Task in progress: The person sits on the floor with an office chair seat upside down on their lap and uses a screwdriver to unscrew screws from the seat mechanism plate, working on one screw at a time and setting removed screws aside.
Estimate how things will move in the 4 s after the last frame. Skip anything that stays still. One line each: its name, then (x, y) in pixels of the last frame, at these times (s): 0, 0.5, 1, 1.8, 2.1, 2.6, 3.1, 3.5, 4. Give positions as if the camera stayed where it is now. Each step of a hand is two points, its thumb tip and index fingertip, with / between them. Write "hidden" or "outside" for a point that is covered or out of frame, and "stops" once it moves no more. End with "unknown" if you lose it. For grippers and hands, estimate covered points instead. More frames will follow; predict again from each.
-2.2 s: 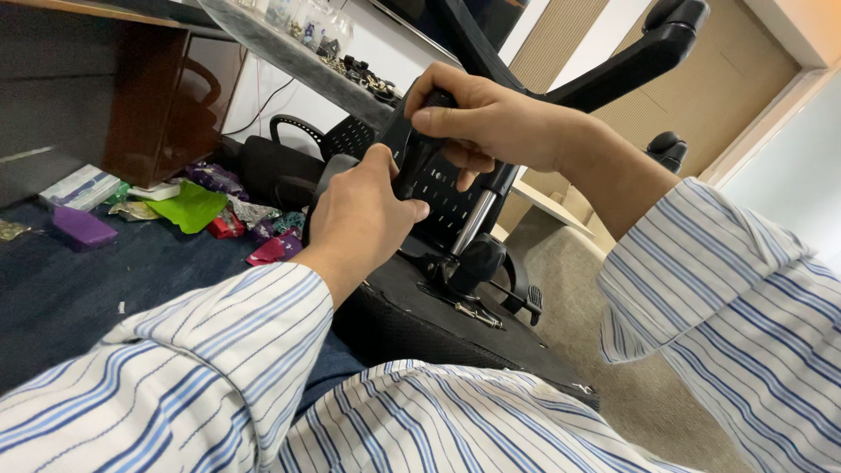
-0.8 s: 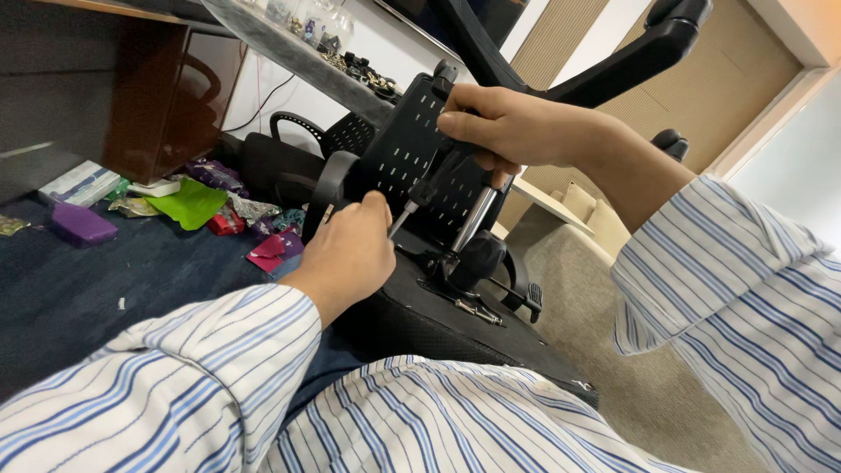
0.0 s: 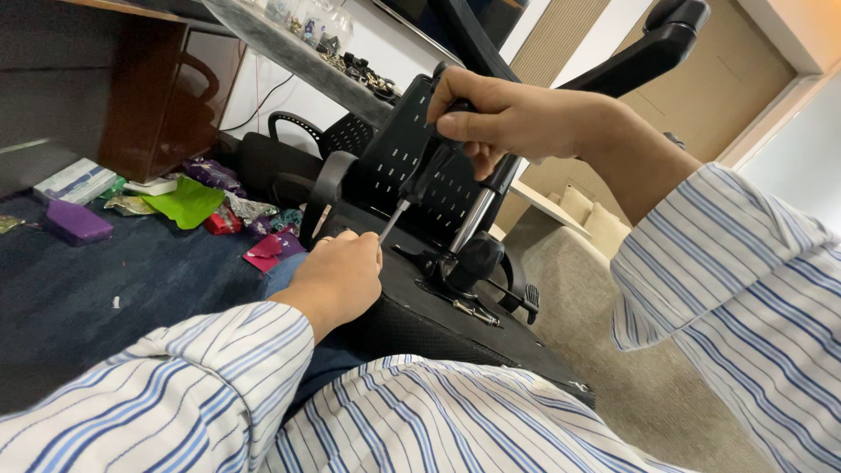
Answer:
black-handled screwdriver: (415, 187) (424, 188) (423, 189) (426, 192) (423, 191) (427, 191) (432, 200) (424, 189) (422, 186)
right hand: (441, 119)/(441, 125) (444, 113)/(458, 146) (456, 99)/(436, 120) (446, 117)/(462, 140) (452, 139)/(446, 137) (451, 127)/(459, 142) (444, 142)/(464, 157) (444, 142)/(440, 134) (447, 106)/(444, 101)

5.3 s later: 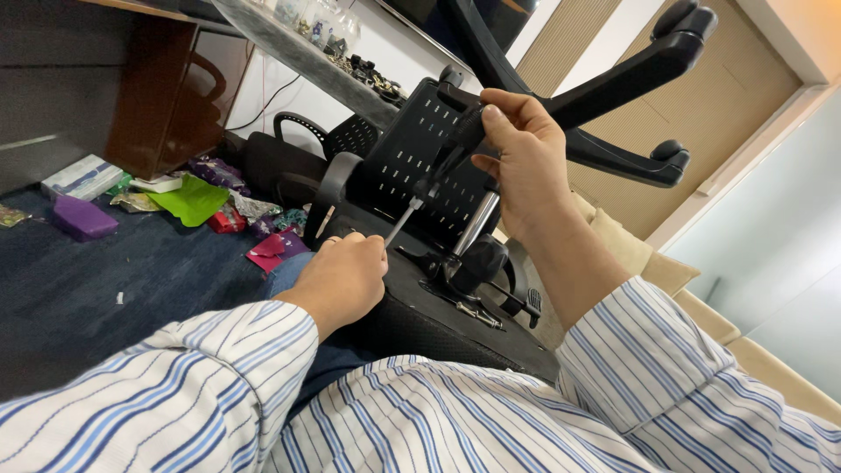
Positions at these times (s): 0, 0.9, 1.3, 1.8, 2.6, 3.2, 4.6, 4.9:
black-handled screwdriver: (427, 187) (430, 189) (430, 189) (429, 188) (416, 180) (426, 182) (426, 173) (434, 166)
left hand: (375, 270)/(377, 263) (377, 267)/(376, 262) (375, 268)/(377, 261) (376, 269)/(377, 264) (379, 266)/(375, 262) (378, 264)/(375, 261) (441, 182)/(435, 156) (447, 192)/(423, 162)
right hand: (489, 105)/(482, 96) (491, 105)/(483, 103) (489, 105)/(488, 108) (489, 104)/(488, 107) (464, 102)/(450, 84) (455, 100)/(454, 117) (455, 77)/(433, 93) (451, 97)/(453, 123)

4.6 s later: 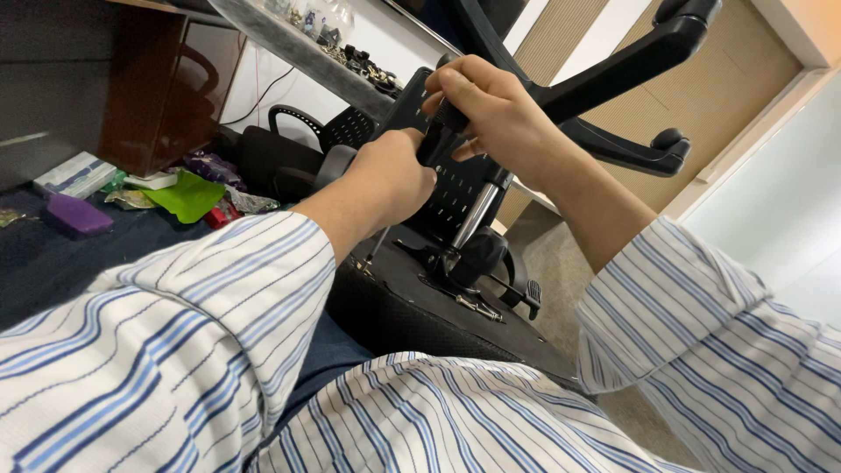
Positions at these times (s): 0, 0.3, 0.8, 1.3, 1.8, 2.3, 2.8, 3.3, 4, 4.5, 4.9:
black-handled screwdriver: (419, 167) (427, 160) (428, 159) (428, 180) (427, 182) (422, 180) (422, 182) (420, 176) (423, 172) (421, 175) (422, 159)
left hand: (435, 176)/(429, 150) (442, 186)/(417, 156) (442, 188)/(416, 154) (385, 247)/(391, 237) (374, 261)/(379, 250) (370, 263)/(376, 252) (373, 262)/(375, 255) (376, 261)/(377, 254) (434, 197)/(422, 167) (434, 192)/(421, 169) (441, 170)/(413, 158)
right hand: (446, 68)/(425, 85) (443, 88)/(446, 115) (449, 89)/(451, 105) (456, 110)/(459, 121) (458, 139)/(456, 131) (448, 138)/(449, 129) (447, 119)/(450, 117) (432, 108)/(439, 97) (448, 105)/(444, 88) (439, 93)/(437, 86) (424, 87)/(418, 120)

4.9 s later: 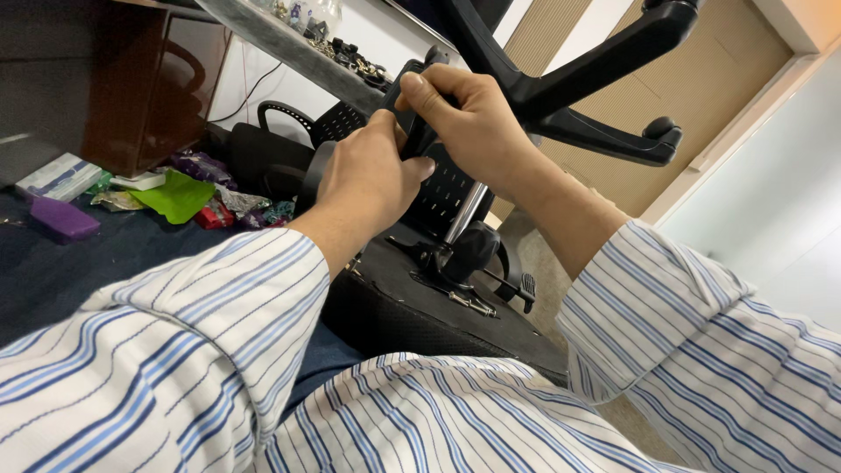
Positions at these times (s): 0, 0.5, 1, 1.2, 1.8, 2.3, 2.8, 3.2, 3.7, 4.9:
black-handled screwdriver: (409, 155) (416, 155) (412, 174) (418, 178) (418, 179) (415, 175) (417, 173) (419, 180) (406, 172) (414, 174)
left hand: (427, 165)/(399, 154) (434, 173)/(409, 143) (403, 216)/(389, 200) (365, 266)/(366, 247) (358, 265)/(358, 250) (368, 264)/(363, 255) (370, 269)/(360, 253) (364, 265)/(369, 259) (370, 268)/(374, 262) (375, 273)/(377, 267)
right hand: (407, 82)/(403, 115) (402, 116)/(414, 60) (420, 102)/(430, 68) (444, 80)/(433, 87) (446, 109)/(446, 123) (435, 115)/(448, 101) (434, 112)/(442, 100) (456, 132)/(443, 113) (433, 100)/(425, 86) (436, 107)/(444, 111)

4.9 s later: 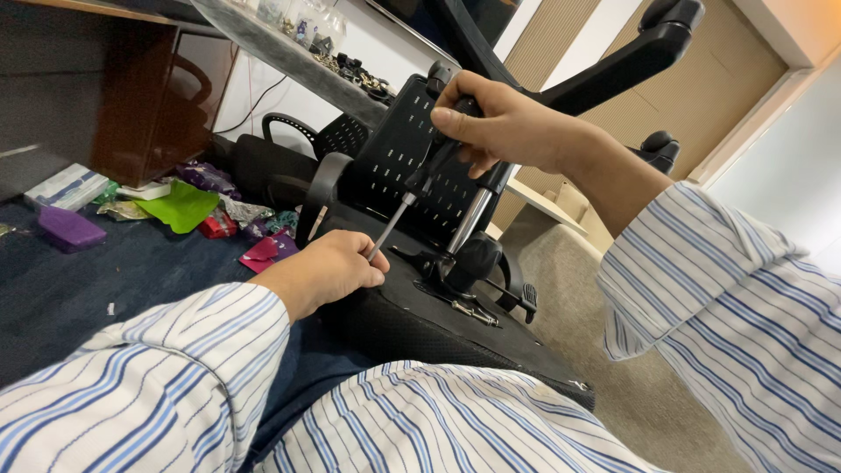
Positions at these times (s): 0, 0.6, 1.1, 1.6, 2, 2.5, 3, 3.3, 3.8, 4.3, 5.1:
black-handled screwdriver: (419, 183) (420, 184) (416, 179) (411, 178) (418, 181) (415, 180) (402, 176) (414, 183) (407, 178) stops
right hand: (443, 118)/(450, 121) (440, 105)/(452, 129) (434, 104)/(450, 111) (435, 126)/(436, 115) (451, 112)/(438, 96) (442, 112)/(450, 89) (410, 65)/(415, 75) (427, 94)/(447, 79) (427, 94)/(427, 66) (447, 75)/(439, 71) (452, 85)/(436, 75)

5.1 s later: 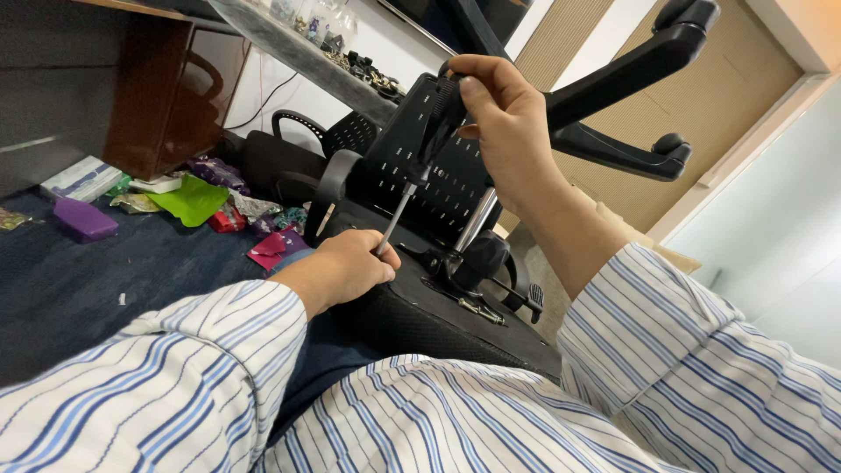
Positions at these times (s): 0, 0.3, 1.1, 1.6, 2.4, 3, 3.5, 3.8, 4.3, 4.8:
right hand: (467, 83)/(451, 72) (455, 72)/(454, 75) (460, 62)/(455, 63) (457, 70)/(455, 68) (467, 74)/(454, 56) (457, 80)/(441, 75) (467, 115)/(454, 115) (460, 115)/(454, 113) (461, 108)/(466, 123) (457, 107)/(465, 113)

